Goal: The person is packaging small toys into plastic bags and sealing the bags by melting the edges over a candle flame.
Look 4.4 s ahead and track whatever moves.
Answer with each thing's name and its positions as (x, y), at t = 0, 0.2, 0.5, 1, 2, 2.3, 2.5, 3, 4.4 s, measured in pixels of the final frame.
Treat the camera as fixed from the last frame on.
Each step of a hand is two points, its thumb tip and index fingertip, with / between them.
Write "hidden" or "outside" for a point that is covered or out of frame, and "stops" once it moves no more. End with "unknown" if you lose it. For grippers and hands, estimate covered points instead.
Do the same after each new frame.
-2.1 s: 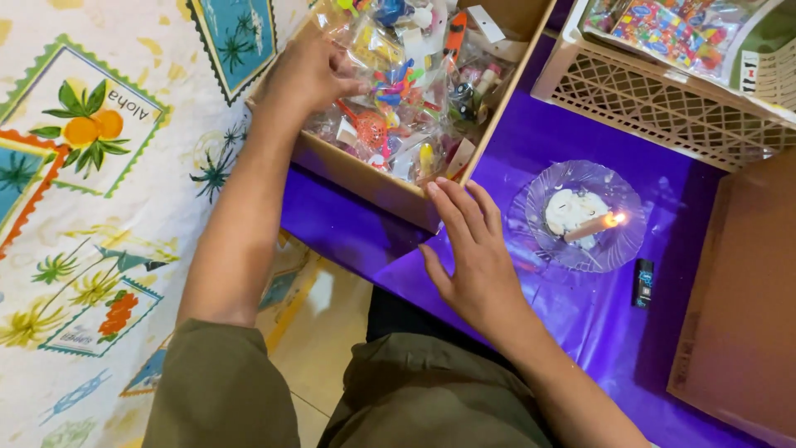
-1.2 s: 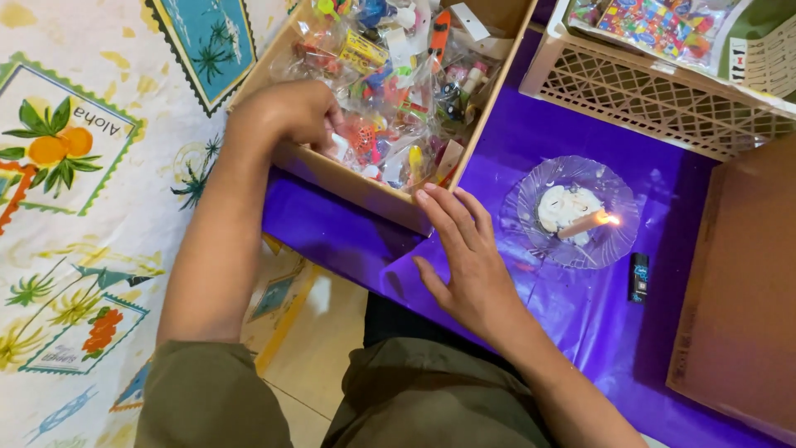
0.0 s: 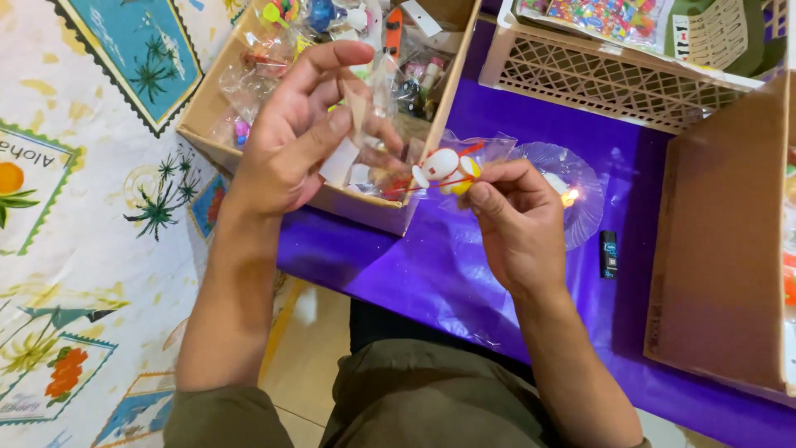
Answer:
clear plastic bag with yellow and red toys and white header tag: (438, 171) (458, 189) (479, 258) (510, 284) (502, 325) (522, 312) (524, 309) (523, 308) (509, 321)
left hand: (350, 115)/(366, 54) (385, 180)/(396, 127) (501, 294)/(512, 223) (528, 254)/(532, 252) (539, 290)/(563, 265) (536, 321)/(541, 305) (536, 295)/(545, 274) (538, 288)/(542, 265) (497, 277)/(502, 275)
right hand: (476, 190)/(484, 180) (499, 207)/(508, 197) (512, 250)/(506, 242) (560, 265)/(558, 264) (568, 288)/(563, 277) (560, 280)/(564, 272) (554, 281)/(559, 268) (563, 276)/(561, 270) (532, 287)/(530, 281)

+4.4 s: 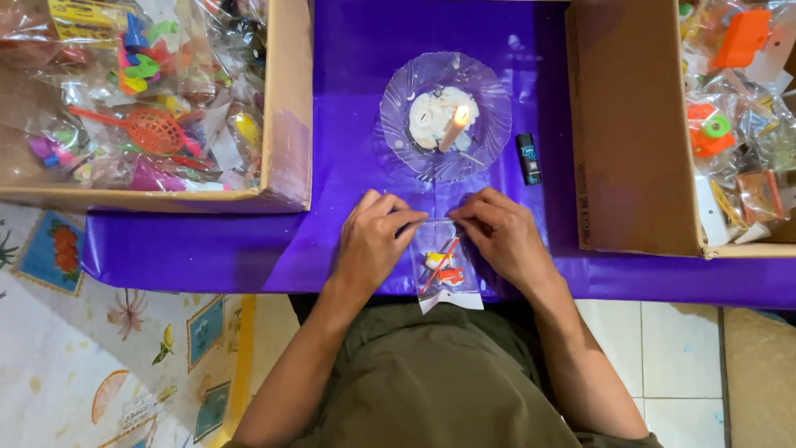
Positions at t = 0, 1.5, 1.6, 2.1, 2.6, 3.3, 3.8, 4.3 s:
left hand: (418, 223)/(422, 220) (403, 233)/(410, 236) (400, 234)/(413, 230) (402, 234)/(414, 227) (399, 242)/(414, 228) (421, 220)/(419, 215) (425, 222)/(417, 217) (425, 221)/(420, 222)
right hand: (456, 223)/(451, 217) (462, 217)/(441, 223) (465, 215)/(446, 224) (476, 216)/(459, 223) (490, 218)/(476, 220) (452, 223)/(451, 215) (454, 225)/(450, 214) (452, 226)/(450, 222)

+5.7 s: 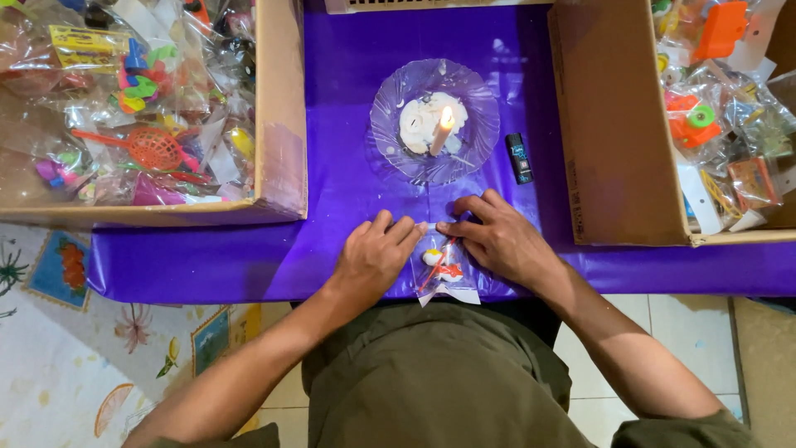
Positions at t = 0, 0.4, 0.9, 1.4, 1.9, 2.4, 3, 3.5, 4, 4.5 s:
clear plastic bag with yellow and red toys and white header tag: (444, 264) (444, 264) (445, 266) (443, 264) (443, 264) (431, 250) (439, 249) (433, 235) (422, 199) (422, 177)
left hand: (412, 239)/(417, 234) (405, 244)/(418, 233) (406, 249)/(436, 231) (395, 256)/(418, 230) (401, 250)/(415, 236) (440, 224)/(437, 222) (439, 214)/(440, 217) (423, 195)/(422, 202) (403, 161)/(401, 164) (393, 129)/(395, 132)
right hand: (464, 233)/(444, 230) (478, 230)/(455, 229) (494, 223)/(467, 222) (465, 243)/(448, 233) (446, 228)/(448, 225) (456, 227)/(461, 222) (462, 228)/(471, 210) (466, 202)/(463, 204) (452, 159)/(452, 164) (452, 134)/(451, 137)

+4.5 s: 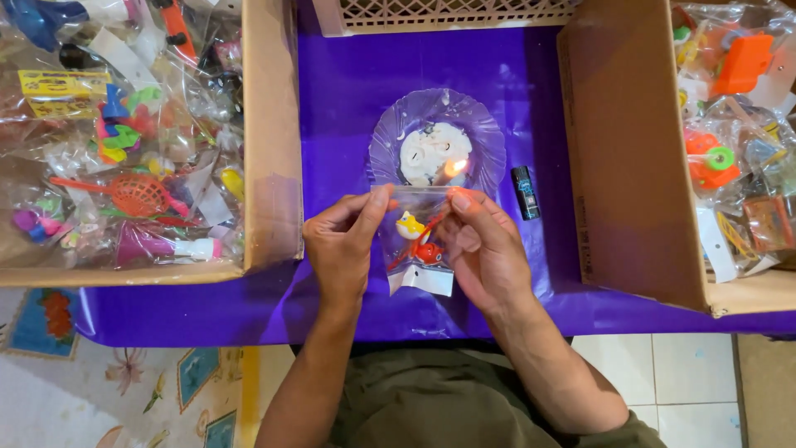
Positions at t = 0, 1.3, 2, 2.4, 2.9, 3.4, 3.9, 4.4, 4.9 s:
clear plastic bag with yellow and red toys and white header tag: (420, 240) (415, 231) (424, 229) (426, 227) (454, 229) (473, 230) (491, 232) (491, 231) (468, 228)
left hand: (389, 190)/(391, 191) (378, 176)/(375, 193) (386, 175)/(383, 189) (391, 175)/(387, 191) (419, 173)/(416, 184) (445, 173)/(439, 182) (467, 175)/(462, 184) (467, 175)/(460, 185) (438, 170)/(433, 178)
right hand: (452, 194)/(450, 196) (446, 180)/(446, 189) (453, 176)/(448, 193) (454, 174)/(451, 191) (493, 179)/(484, 199) (511, 181)/(501, 199) (535, 184)/(527, 203) (535, 181)/(527, 196) (511, 183)/(508, 199)

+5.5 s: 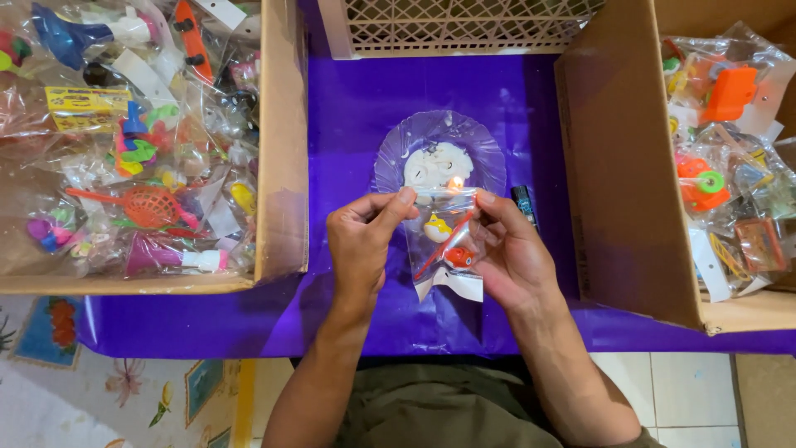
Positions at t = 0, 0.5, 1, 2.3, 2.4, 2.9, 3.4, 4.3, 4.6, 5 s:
clear plastic bag with yellow and red toys and white header tag: (446, 243) (431, 267) (432, 291) (428, 242) (430, 240) (448, 236) (428, 238) (443, 267) (443, 256) (444, 236)
left hand: (414, 189)/(411, 198) (406, 230)/(403, 235) (412, 255)/(414, 261) (398, 192)/(399, 206) (400, 191)/(403, 205) (423, 187)/(423, 202) (395, 191)/(396, 207) (431, 229)/(427, 237) (430, 213)/(428, 221) (425, 190)/(423, 194)
right hand: (481, 193)/(476, 211) (484, 240)/(475, 234) (471, 264)/(468, 253) (466, 201)/(467, 204) (467, 199)/(466, 203) (489, 196)/(488, 202) (464, 196)/(465, 201) (496, 241)/(485, 203) (479, 228)/(479, 231) (473, 203)/(476, 213)

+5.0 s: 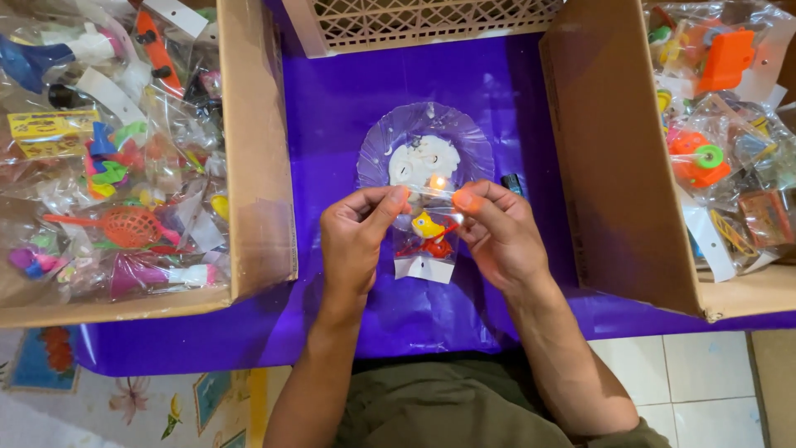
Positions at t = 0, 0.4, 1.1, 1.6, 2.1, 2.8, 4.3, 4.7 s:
clear plastic bag with yellow and red toys and white header tag: (429, 234) (438, 235) (457, 242) (434, 237) (466, 250) (457, 274) (446, 300) (447, 292)
left hand: (404, 188)/(404, 192) (417, 186)/(418, 189) (439, 190)/(433, 193) (413, 184)/(409, 186) (456, 200)/(450, 203) (486, 271)/(474, 251) (443, 278)/(438, 258) (441, 276)/(437, 257)
right hand: (456, 197)/(461, 207) (471, 197)/(474, 205) (489, 201)/(492, 211) (465, 194)/(469, 204) (506, 209)/(507, 219) (483, 258)/(483, 254) (480, 274)/(475, 256) (481, 275)/(483, 262)

